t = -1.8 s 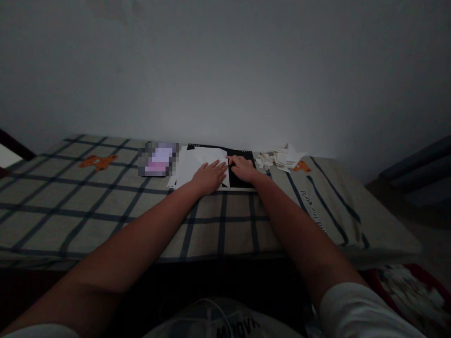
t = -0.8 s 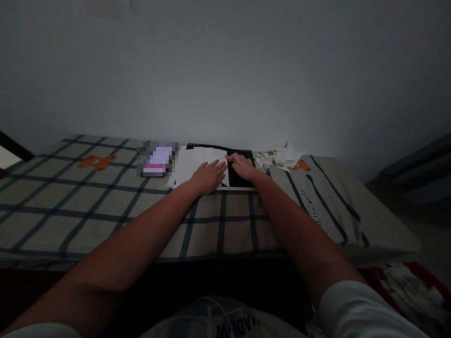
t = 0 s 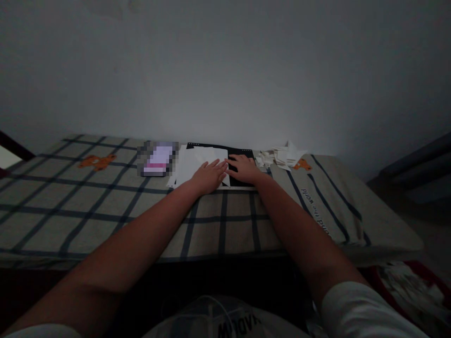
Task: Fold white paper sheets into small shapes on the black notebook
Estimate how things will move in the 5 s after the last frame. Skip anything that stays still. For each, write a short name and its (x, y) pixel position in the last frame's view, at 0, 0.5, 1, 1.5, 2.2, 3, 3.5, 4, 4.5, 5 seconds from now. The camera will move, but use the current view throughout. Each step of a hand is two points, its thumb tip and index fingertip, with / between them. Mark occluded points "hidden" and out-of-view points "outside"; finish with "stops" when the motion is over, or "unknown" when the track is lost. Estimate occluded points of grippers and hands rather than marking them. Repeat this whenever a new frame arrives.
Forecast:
left hand: (226, 175)/(229, 166) (226, 175)/(228, 165) (226, 176)/(228, 165) (226, 176)/(228, 165) (226, 176)/(229, 166) (222, 178)/(214, 159) (204, 164)/(200, 154) (209, 165)/(205, 168) (211, 167)/(204, 168) (207, 164)/(197, 162)
right hand: (226, 171)/(225, 161) (227, 180)/(226, 162) (228, 188)/(226, 163) (228, 188)/(226, 163) (225, 182)/(225, 162) (224, 183)/(224, 163) unknown

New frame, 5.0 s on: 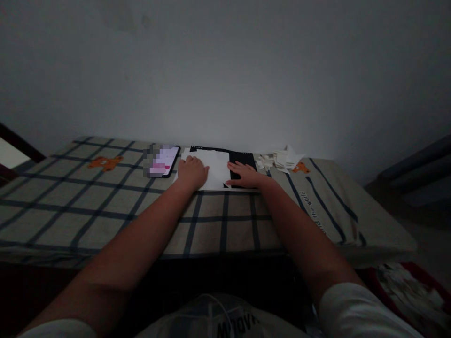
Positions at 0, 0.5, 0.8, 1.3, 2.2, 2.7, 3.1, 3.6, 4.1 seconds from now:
folded white paper sheet: (215, 167) (215, 167) (216, 167) (215, 167) (216, 166) (216, 166) (220, 167) (221, 163) (233, 153)
left hand: (209, 166)/(200, 164) (205, 163)/(200, 165) (210, 168)/(201, 168) (225, 181)/(205, 170) (212, 169)/(201, 170) (220, 176)/(204, 170) (222, 177)/(208, 171) (224, 178)/(214, 163) (218, 160)/(214, 153)

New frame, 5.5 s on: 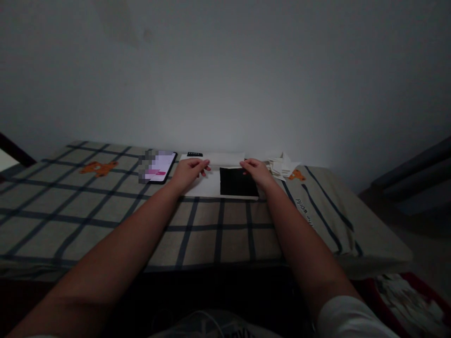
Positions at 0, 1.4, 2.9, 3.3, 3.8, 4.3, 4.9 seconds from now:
folded white paper sheet: (225, 161) (224, 160) (218, 183) stops
left hand: (209, 162)/(210, 169) (219, 177)/(213, 183) (216, 171)/(211, 175) (216, 172)/(213, 172) (212, 170)/(208, 176) (215, 172)/(213, 174) (213, 174)/(212, 175)
right hand: (241, 163)/(241, 166) (234, 164)/(234, 166) (225, 173)/(228, 181) (224, 173)/(228, 181) (225, 175)/(229, 182) (227, 182)/(232, 186) (233, 186)/(234, 184)

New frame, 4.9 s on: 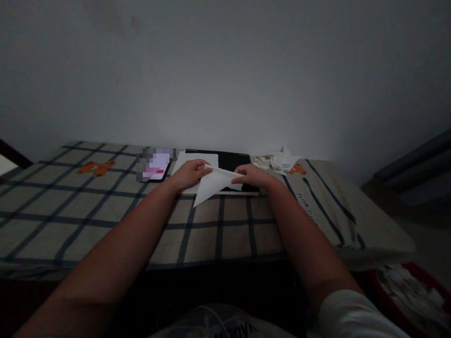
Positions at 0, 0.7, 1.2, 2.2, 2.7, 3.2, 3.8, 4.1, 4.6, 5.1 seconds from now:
right hand: (233, 182)/(234, 180) (235, 177)/(236, 180) (233, 177)/(235, 180) (227, 177)/(226, 179) (228, 175)/(227, 178) (231, 169)/(229, 171) (228, 166)/(226, 170) (226, 169)/(226, 173) (224, 172)/(228, 178) (225, 166)/(224, 171)

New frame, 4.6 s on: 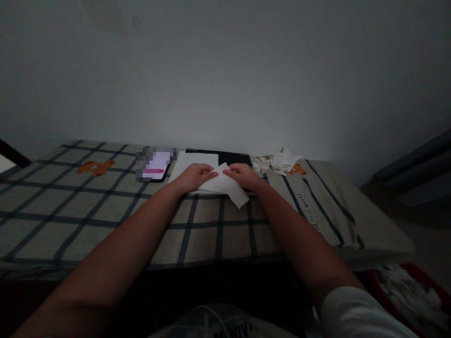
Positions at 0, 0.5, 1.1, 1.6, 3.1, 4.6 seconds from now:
folded white paper sheet: (223, 182) (222, 182) (217, 175) (213, 177) stops
left hand: (218, 174)/(213, 180) (218, 175)/(212, 181) (211, 165)/(204, 173) (207, 168)/(200, 172) (208, 162)/(204, 169) (207, 163)/(200, 171)
right hand: (224, 172)/(228, 178) (225, 166)/(224, 171) (227, 172)/(227, 176) (231, 175)/(229, 176) (233, 171)/(233, 173) (237, 175)/(229, 163)

